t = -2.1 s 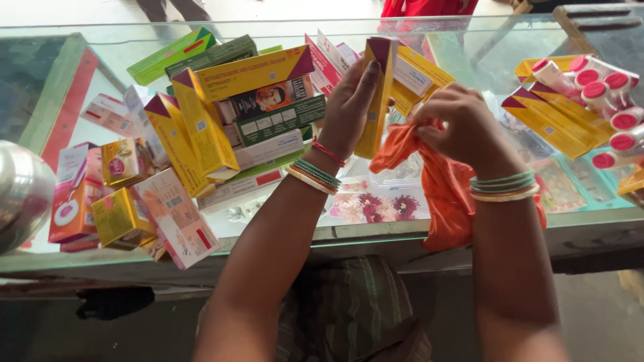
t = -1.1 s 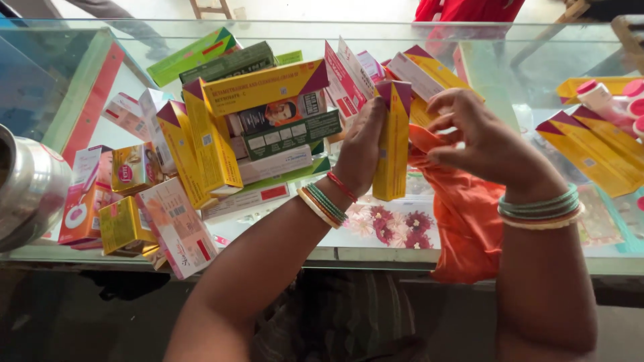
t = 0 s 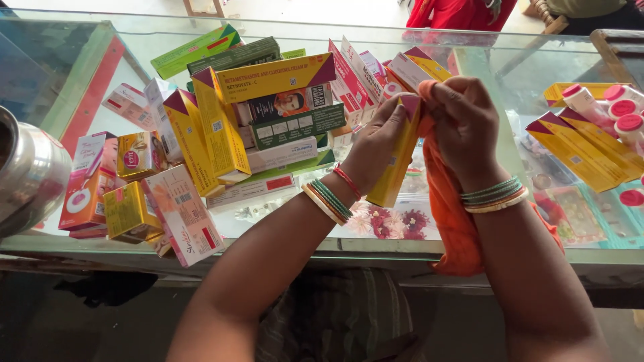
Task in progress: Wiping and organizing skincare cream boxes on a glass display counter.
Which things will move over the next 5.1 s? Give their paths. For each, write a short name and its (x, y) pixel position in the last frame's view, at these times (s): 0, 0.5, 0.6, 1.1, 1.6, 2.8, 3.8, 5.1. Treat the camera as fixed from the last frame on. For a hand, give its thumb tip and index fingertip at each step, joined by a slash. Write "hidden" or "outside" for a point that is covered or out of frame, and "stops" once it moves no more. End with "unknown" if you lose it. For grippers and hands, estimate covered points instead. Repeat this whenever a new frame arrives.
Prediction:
yellow and purple cream box: (396, 151) (395, 143) (392, 141) (395, 145) (395, 143) (386, 125) (382, 129) (405, 77)
left hand: (400, 108)/(416, 98) (389, 96)/(407, 83) (387, 93)/(402, 82) (397, 99)/(413, 92) (399, 97)/(415, 84) (368, 80)/(382, 69) (376, 85)/(388, 74) (382, 86)/(393, 67)
right hand: (426, 106)/(423, 91) (432, 106)/(424, 86) (425, 106)/(420, 88) (429, 106)/(428, 99) (430, 105)/(429, 100) (400, 140)/(400, 139) (404, 135)/(401, 131) (396, 145)/(396, 143)

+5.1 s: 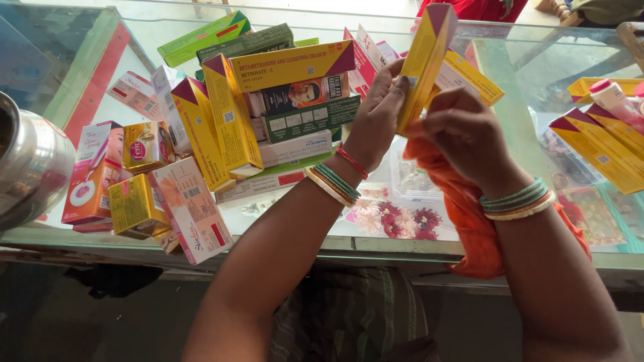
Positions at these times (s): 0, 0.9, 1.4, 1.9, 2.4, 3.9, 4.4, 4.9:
yellow and purple cream box: (426, 68) (419, 74) (442, 90) (450, 106) (450, 110) (452, 111) (443, 100) (448, 106)
orange cloth: (462, 204) (460, 207) (466, 185) (476, 176) (477, 177) (475, 177) (465, 189) (472, 180)
left hand: (401, 78)/(413, 58) (409, 79)/(414, 56) (420, 86)/(439, 76) (429, 97)/(446, 93) (431, 101)/(447, 96) (434, 103)/(452, 98) (437, 100)/(444, 66) (438, 105)/(441, 81)
right hand: (415, 142)/(416, 140) (417, 137)/(410, 138) (470, 96)/(464, 95) (520, 78)/(520, 78) (520, 81)/(522, 73) (518, 85)/(521, 79) (463, 101)/(459, 94) (482, 87)/(482, 83)

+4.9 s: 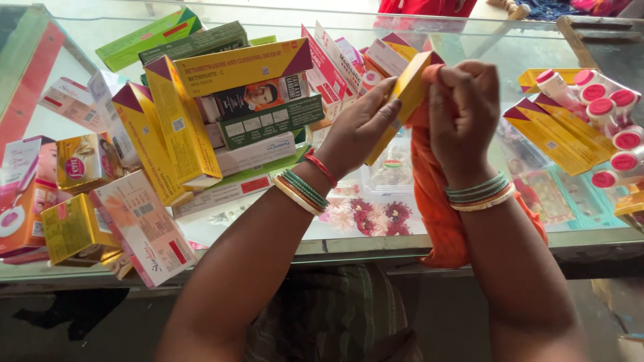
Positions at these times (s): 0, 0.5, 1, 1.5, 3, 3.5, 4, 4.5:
yellow and purple cream box: (404, 104) (399, 110) (405, 113) (402, 106) (375, 73) (372, 71) (398, 103) (403, 104)
orange cloth: (433, 176) (437, 179) (443, 181) (442, 174) (433, 202) (427, 202) (435, 170) (439, 168)
left hand: (395, 103)/(395, 78) (394, 105)/(393, 84) (399, 106)/(402, 82) (390, 97)/(398, 72) (355, 70)/(362, 50) (353, 73)/(360, 53) (387, 96)/(391, 76) (392, 100)/(393, 76)
right hand: (435, 83)/(434, 80) (439, 82)/(439, 73) (446, 81)/(448, 72) (444, 74)/(447, 68) (377, 151)/(362, 141) (373, 146)/(360, 138) (445, 79)/(441, 62) (456, 81)/(447, 62)

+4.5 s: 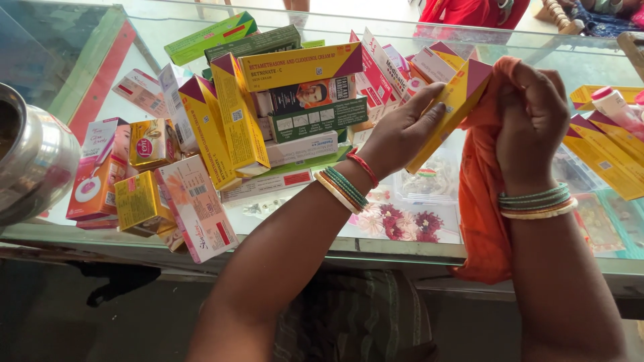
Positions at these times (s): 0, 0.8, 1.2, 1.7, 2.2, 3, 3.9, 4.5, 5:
yellow and purple cream box: (450, 114) (445, 109) (441, 96) (453, 111) (439, 94) (432, 91) (431, 90) (425, 84) (438, 96)
orange cloth: (482, 179) (477, 177) (469, 200) (482, 180) (469, 206) (466, 207) (466, 208) (466, 212) (470, 196)
left hand: (440, 109)/(441, 85) (436, 105)/(436, 81) (427, 91)/(429, 68) (441, 108)/(443, 83) (425, 89)/(429, 66) (418, 86)/(421, 63) (413, 84)/(422, 65) (405, 79)/(414, 59) (423, 90)/(425, 71)
right hand: (508, 93)/(501, 75) (493, 94)/(491, 82) (458, 126)/(448, 113) (504, 89)/(506, 69) (438, 142)/(427, 133) (432, 139)/(420, 130) (431, 145)/(421, 138) (413, 161)/(401, 155) (454, 124)/(444, 109)

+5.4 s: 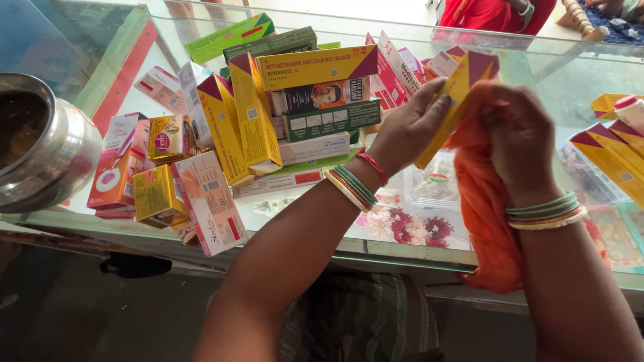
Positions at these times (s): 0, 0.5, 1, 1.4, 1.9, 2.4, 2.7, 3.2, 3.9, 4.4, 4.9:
yellow and purple cream box: (456, 107) (444, 99) (455, 108) (460, 109) (458, 106) (459, 104) (463, 110) (457, 111) (462, 115) stops
orange cloth: (483, 191) (478, 212) (484, 189) (488, 188) (484, 191) (483, 196) (489, 185) (484, 191) (490, 189) stops
left hand: (444, 101)/(445, 83) (429, 91)/(436, 79) (442, 100)/(449, 86) (447, 102)/(449, 83) (445, 101)/(446, 81) (454, 134)/(449, 75) (447, 145)/(459, 81) (444, 143)/(457, 83) (444, 151)/(462, 90) (445, 150)/(454, 98) (444, 145)/(453, 94)
right hand: (485, 121)/(475, 101) (442, 150)/(427, 140) (491, 115)/(478, 97) (502, 105)/(499, 87) (487, 125)/(474, 102) (487, 112)/(476, 104) (516, 99)/(508, 83) (492, 109)/(483, 94) (508, 103)/(502, 88) (503, 105)/(496, 92) (500, 106)/(494, 90)

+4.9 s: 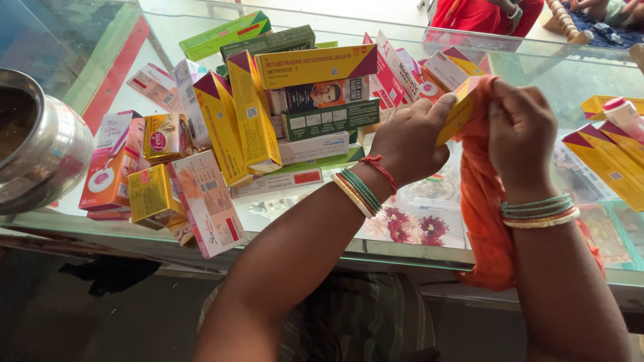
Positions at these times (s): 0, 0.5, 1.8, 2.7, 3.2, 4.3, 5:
yellow and purple cream box: (459, 113) (455, 100) (461, 94) (456, 109) (439, 92) (457, 99) (451, 96)
orange cloth: (483, 186) (482, 190) (484, 192) (484, 188) (470, 203) (477, 194) (473, 208)
left hand: (441, 144)/(450, 94) (445, 137)/(443, 83) (450, 132)/(448, 77) (443, 104)/(451, 79) (420, 86)/(431, 62) (432, 91)/(451, 64) (437, 94)/(446, 83)
right hand: (495, 106)/(489, 90) (482, 110)/(477, 95) (498, 102)/(493, 83) (508, 98)/(504, 75) (447, 124)/(437, 111) (489, 106)/(485, 93) (465, 124)/(458, 113)

